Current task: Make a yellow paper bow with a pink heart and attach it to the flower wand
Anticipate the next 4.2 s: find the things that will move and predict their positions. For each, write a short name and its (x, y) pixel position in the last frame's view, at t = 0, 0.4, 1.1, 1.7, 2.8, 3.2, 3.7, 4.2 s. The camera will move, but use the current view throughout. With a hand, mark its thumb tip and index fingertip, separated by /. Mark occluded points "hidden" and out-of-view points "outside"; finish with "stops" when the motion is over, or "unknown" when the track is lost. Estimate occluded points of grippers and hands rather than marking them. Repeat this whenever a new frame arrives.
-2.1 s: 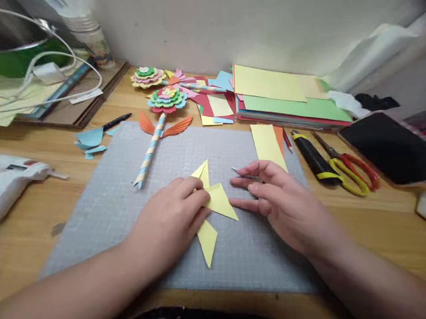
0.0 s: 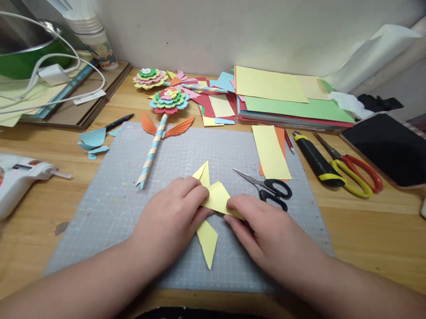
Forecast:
folded yellow paper bow: (208, 211) (207, 211) (203, 222) (202, 218) stops
left hand: (208, 206)/(203, 207) (207, 205)/(201, 214) (184, 221)/(199, 225) (179, 220)/(198, 225) (200, 207)/(195, 216) (173, 219)/(197, 215) (169, 236)/(204, 217) (171, 237)/(205, 216)
right hand: (232, 217)/(231, 223) (230, 212)/(226, 215) (223, 221)/(214, 223) (218, 212)/(216, 218) (219, 197)/(222, 205) (219, 197)/(223, 205) (219, 196)/(221, 205) (218, 197)/(219, 202)

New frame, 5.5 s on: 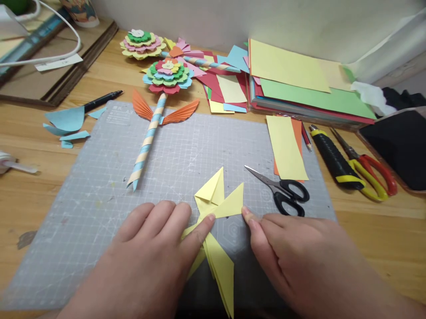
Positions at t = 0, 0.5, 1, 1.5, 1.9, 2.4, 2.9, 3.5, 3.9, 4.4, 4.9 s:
left hand: (171, 254)/(216, 223) (170, 234)/(199, 226) (169, 250)/(206, 232) (189, 231)/(212, 232) (186, 242)/(211, 227) (166, 254)/(208, 230) (165, 248)/(207, 227) (172, 245)/(214, 228) (188, 226)/(216, 228) (206, 214)/(208, 220) (202, 214)/(206, 222)
right hand: (252, 224)/(255, 243) (233, 234)/(220, 233) (233, 236)/(220, 234) (233, 234)/(215, 226) (234, 236)/(215, 225) (234, 233)/(216, 227) (233, 232)/(215, 226) (236, 207)/(229, 190) (234, 217)/(233, 221) (232, 222)/(231, 229) (230, 214)/(227, 218)

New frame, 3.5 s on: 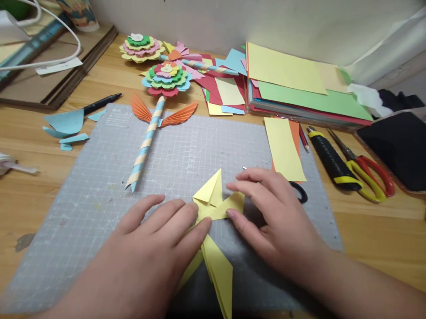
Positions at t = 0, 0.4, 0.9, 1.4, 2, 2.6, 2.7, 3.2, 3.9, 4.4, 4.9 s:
left hand: (170, 247)/(212, 229) (186, 227)/(215, 230) (205, 215)/(206, 221) (200, 215)/(205, 223) (198, 216)/(206, 223) (196, 219)/(201, 228) (196, 220)/(202, 227) (198, 217)/(206, 223) (197, 215)/(204, 220) stops
right hand: (234, 208)/(228, 192) (233, 219)/(232, 223) (231, 223)/(230, 231) (228, 215)/(226, 220) (230, 222)/(225, 230) (229, 223)/(227, 225) (230, 223)/(224, 229) (228, 233)/(226, 240) (231, 233)/(211, 221) (230, 235)/(213, 225) (227, 238)/(212, 225)

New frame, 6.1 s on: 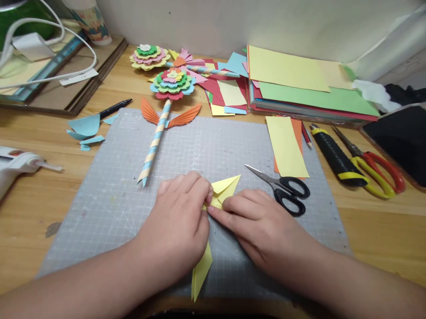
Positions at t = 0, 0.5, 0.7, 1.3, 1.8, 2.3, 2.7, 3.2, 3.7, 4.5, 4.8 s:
folded yellow paper bow: (211, 209) (211, 208) (212, 207) (214, 208) (214, 210) (215, 210) (216, 212) (220, 211) (217, 216) (208, 211) (209, 206)
left hand: (199, 210)/(210, 209) (198, 208)/(209, 208) (196, 210)/(209, 208) (205, 205)/(210, 206) (203, 205)/(210, 207) (207, 208)/(222, 219) (206, 214)/(216, 222) (228, 224)/(226, 221) (211, 220)/(197, 231) (197, 217)/(209, 205) (205, 218)/(208, 217)
right hand: (228, 222)/(209, 212) (230, 223)/(208, 213) (230, 226)/(208, 213) (236, 227)/(220, 222) (243, 224)/(228, 220) (236, 231)/(227, 224) (254, 222)/(260, 243) (251, 227)/(257, 242) (254, 225)/(259, 242) (247, 233)/(238, 234) (242, 231)/(238, 228)

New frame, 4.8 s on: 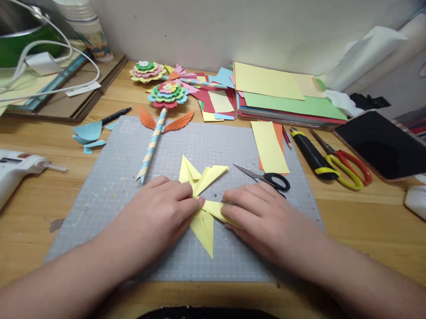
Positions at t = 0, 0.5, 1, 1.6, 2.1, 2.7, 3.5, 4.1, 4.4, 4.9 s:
left hand: (197, 209)/(200, 210) (205, 217)/(204, 215) (201, 219)/(204, 224) (195, 219)/(199, 228) (200, 204)/(200, 210) (201, 198)/(201, 205) (197, 197)/(199, 203) (200, 195)/(197, 204) (199, 195)/(197, 204) (199, 195)/(199, 201)
right hand: (229, 219)/(226, 217) (234, 214)/(225, 214) (227, 212)/(220, 215) (221, 203)/(214, 207) (220, 203)/(214, 210) (220, 201)/(222, 209) (217, 196)/(223, 205) (214, 199)/(221, 204) stops

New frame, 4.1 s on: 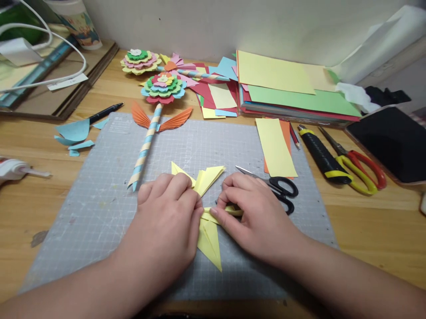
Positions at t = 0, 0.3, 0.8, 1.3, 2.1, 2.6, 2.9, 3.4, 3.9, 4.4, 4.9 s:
left hand: (200, 205)/(196, 214) (198, 205)/(196, 215) (198, 205)/(198, 210) (183, 237)/(204, 217) (174, 239)/(202, 219) (168, 242)/(202, 215) (171, 236)/(204, 215) (177, 240)/(207, 217) (173, 236)/(208, 215) (181, 236)/(210, 218) (185, 235)/(211, 217)
right hand: (215, 208)/(222, 214) (213, 205)/(221, 213) (215, 205)/(220, 214) (214, 204)/(220, 212) (216, 204)/(222, 212) (216, 204)/(222, 211) (216, 204)/(222, 211) (216, 205)/(223, 213) (226, 203)/(234, 216) (225, 203)/(231, 216) (226, 211)/(220, 202)

